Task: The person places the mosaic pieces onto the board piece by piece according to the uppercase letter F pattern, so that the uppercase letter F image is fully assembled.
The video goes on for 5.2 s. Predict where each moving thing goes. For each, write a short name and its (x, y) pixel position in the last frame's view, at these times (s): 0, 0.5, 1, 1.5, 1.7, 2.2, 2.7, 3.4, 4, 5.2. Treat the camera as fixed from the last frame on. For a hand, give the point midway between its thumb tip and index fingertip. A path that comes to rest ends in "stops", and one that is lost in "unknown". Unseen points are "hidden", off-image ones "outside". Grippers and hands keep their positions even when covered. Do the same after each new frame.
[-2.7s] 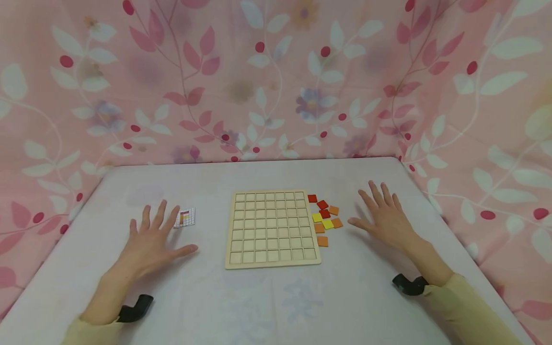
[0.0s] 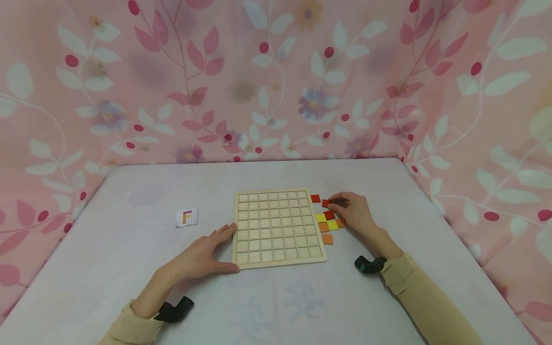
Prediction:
red square tile: (326, 203) (326, 203) (317, 198) (297, 196) (292, 195) (283, 196) (283, 200) stops
right hand: (327, 204) (328, 203) (318, 197) (298, 195) (292, 194) (283, 194) (283, 199) (283, 202) (284, 202) (302, 190)

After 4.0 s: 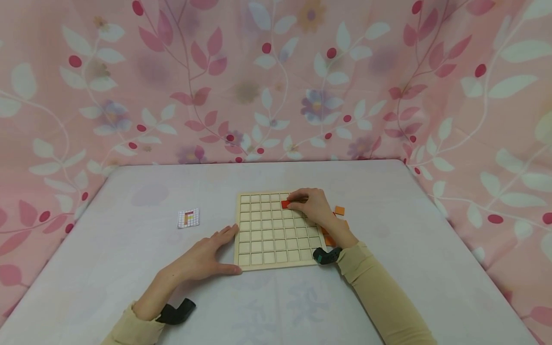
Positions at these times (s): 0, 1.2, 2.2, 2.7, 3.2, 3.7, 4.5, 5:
right hand: (286, 203) (305, 191) (321, 194) stops

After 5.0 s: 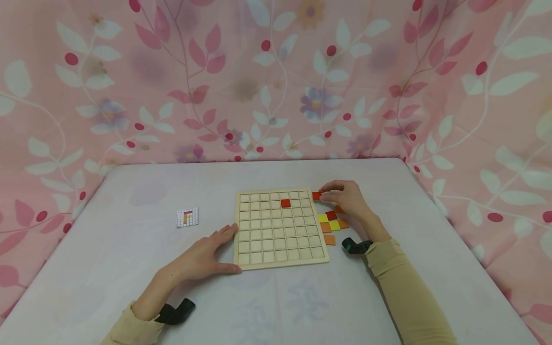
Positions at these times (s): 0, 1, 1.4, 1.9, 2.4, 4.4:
red square tile: (317, 196) (297, 193) (285, 194) (279, 197) (275, 202) (275, 204)
right hand: (319, 194) (300, 191) (287, 193) (281, 196) (276, 201) (276, 203)

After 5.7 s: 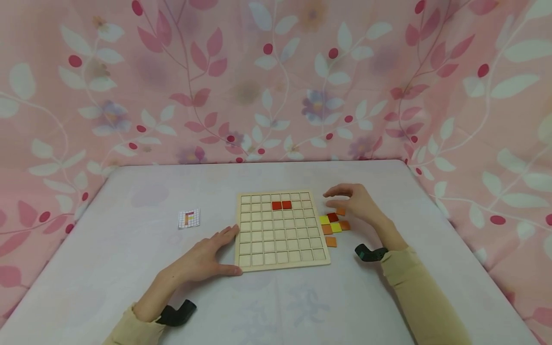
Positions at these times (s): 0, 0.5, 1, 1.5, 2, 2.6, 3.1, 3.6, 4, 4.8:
red square tile: (333, 218) (333, 218) (333, 218) (331, 214) (331, 213) (330, 212) (331, 211) (327, 207) (309, 204) (276, 198)
right hand: (325, 199) (335, 202) (333, 212) (333, 213) (333, 212) (332, 212) (332, 210) (329, 207) (311, 202) (277, 197)

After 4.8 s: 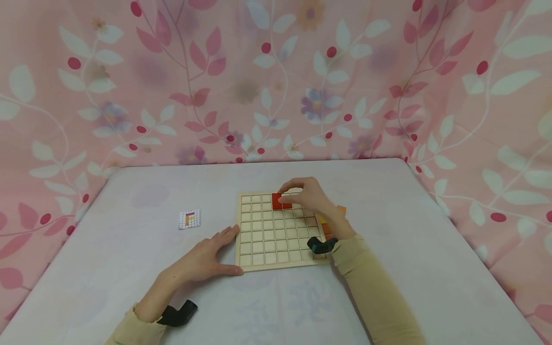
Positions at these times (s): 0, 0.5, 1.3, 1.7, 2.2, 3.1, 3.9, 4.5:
red square tile: (276, 197) (268, 198) (267, 202) stops
right hand: (277, 197) (269, 198) (267, 203) (267, 205) (266, 205) (266, 206) (317, 194) (341, 204)

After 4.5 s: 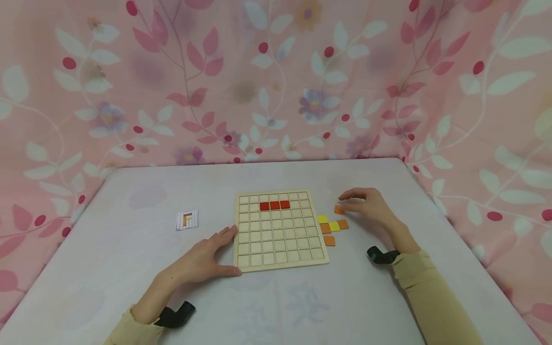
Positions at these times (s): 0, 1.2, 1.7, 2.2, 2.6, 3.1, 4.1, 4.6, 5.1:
orange square tile: (339, 209) (339, 209) (338, 208) (338, 207) (338, 207) (337, 206) (288, 199) (275, 201) (268, 207)
right hand: (339, 204) (340, 208) (341, 207) (340, 207) (341, 207) (338, 206) (290, 199) (275, 201) (269, 207)

